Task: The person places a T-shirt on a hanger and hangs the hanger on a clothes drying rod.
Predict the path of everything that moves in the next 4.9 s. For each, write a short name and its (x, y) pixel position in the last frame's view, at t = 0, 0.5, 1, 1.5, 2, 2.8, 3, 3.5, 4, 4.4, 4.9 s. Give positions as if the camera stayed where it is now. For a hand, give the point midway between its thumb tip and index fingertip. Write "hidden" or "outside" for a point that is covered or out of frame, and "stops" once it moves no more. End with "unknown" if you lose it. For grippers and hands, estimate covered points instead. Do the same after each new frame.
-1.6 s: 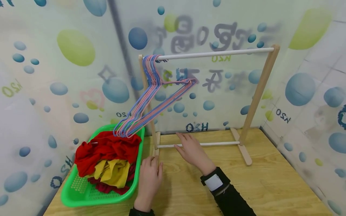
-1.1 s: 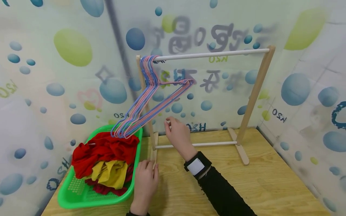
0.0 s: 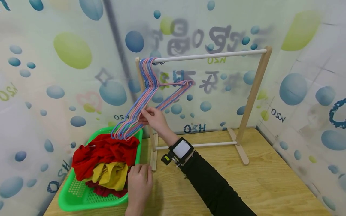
pink plastic hanger: hidden (161, 101) (164, 100) (173, 93) (178, 104) (195, 125) (203, 132) (213, 137) (220, 138) (220, 138) (217, 140)
left hand: (154, 167) (155, 167) (156, 167) (154, 166) (151, 163) (148, 162) (148, 162) (142, 164) (134, 164) (114, 160) (94, 146)
right hand: (145, 112) (149, 108) (155, 104) (165, 95) (175, 112) (195, 136) (202, 142) (216, 146) (224, 146) (228, 147) (230, 149)

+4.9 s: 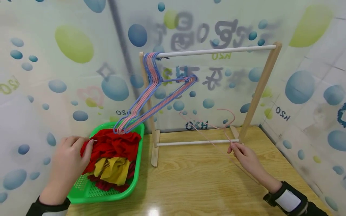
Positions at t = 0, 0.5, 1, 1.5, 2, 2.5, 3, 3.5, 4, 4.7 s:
pink plastic hanger: (220, 139) (217, 141) (216, 143) (215, 143) (216, 145) (216, 145) (221, 144) (227, 141) (228, 141) (231, 140)
red T-shirt: (112, 146) (112, 146) (112, 146) (111, 148) (108, 150) (106, 161) (125, 163) (156, 159) (163, 163) (196, 161)
left hand: (95, 142) (99, 138) (99, 146) (100, 151) (95, 152) (93, 160) (113, 158) (134, 150) (157, 152) (179, 150)
right hand: (234, 148) (233, 151) (232, 151) (231, 153) (232, 154) (233, 153) (238, 151) (243, 148) (244, 147) (246, 146)

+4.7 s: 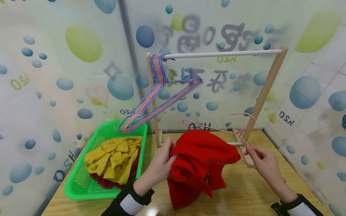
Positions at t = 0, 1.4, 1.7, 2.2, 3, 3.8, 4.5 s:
pink plastic hanger: (234, 143) (233, 145) (233, 144) (232, 144) (235, 144) (233, 151) (232, 152)
red T-shirt: (200, 162) (193, 176) (193, 176) (192, 176) (185, 172) (180, 172) (179, 173)
left hand: (183, 151) (181, 165) (181, 176) (182, 174) (164, 149) (162, 139) (165, 143)
right hand: (250, 149) (248, 152) (248, 152) (247, 152) (252, 151) (256, 154) (253, 156)

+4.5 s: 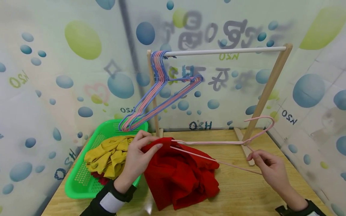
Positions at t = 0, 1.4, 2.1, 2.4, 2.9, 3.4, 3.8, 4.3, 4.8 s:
pink plastic hanger: (234, 152) (221, 157) (217, 158) (215, 157) (211, 156) (208, 155) stops
left hand: (166, 143) (176, 155) (179, 159) (180, 159) (180, 158) (182, 156) (184, 155) (186, 153) (187, 153)
right hand: (256, 156) (242, 159) (236, 158) (234, 157) (230, 157) (227, 156) (225, 156) (227, 156) (227, 154)

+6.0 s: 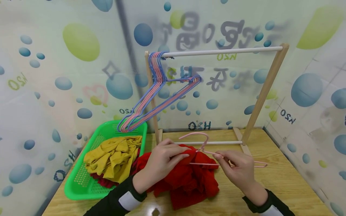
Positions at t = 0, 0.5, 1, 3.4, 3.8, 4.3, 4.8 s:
pink plastic hanger: (200, 156) (196, 156) (184, 146) (166, 144) (171, 149) (174, 153) (175, 153)
red T-shirt: (184, 175) (184, 176) (181, 171) (201, 168) (200, 170) (198, 172) (196, 173)
left hand: (193, 154) (192, 154) (181, 144) (163, 143) (168, 148) (172, 152) (173, 153)
right hand: (220, 157) (214, 155) (227, 163) (259, 144) (253, 146) (243, 149) (233, 150)

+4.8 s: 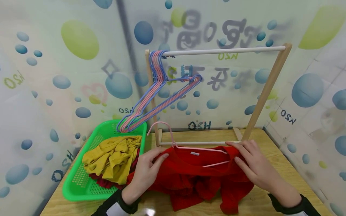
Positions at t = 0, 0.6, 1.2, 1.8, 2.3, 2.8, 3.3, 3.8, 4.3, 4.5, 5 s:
pink plastic hanger: (176, 154) (181, 156) (186, 157) (188, 156) (190, 156) (192, 158) (194, 158) (199, 157) (213, 154) (218, 153) (224, 153)
red T-shirt: (197, 175) (195, 176) (197, 178) (198, 178) (198, 177) (198, 177) (199, 178) (200, 178) (204, 176) (205, 175) (208, 174)
left hand: (174, 153) (179, 156) (183, 157) (186, 157) (187, 158) (189, 159) (192, 160) (196, 157) (187, 155) (172, 158) (159, 157)
right hand: (235, 151) (230, 158) (223, 155) (217, 154) (214, 155) (208, 155) (206, 155) (211, 154) (225, 151) (230, 149) (235, 148)

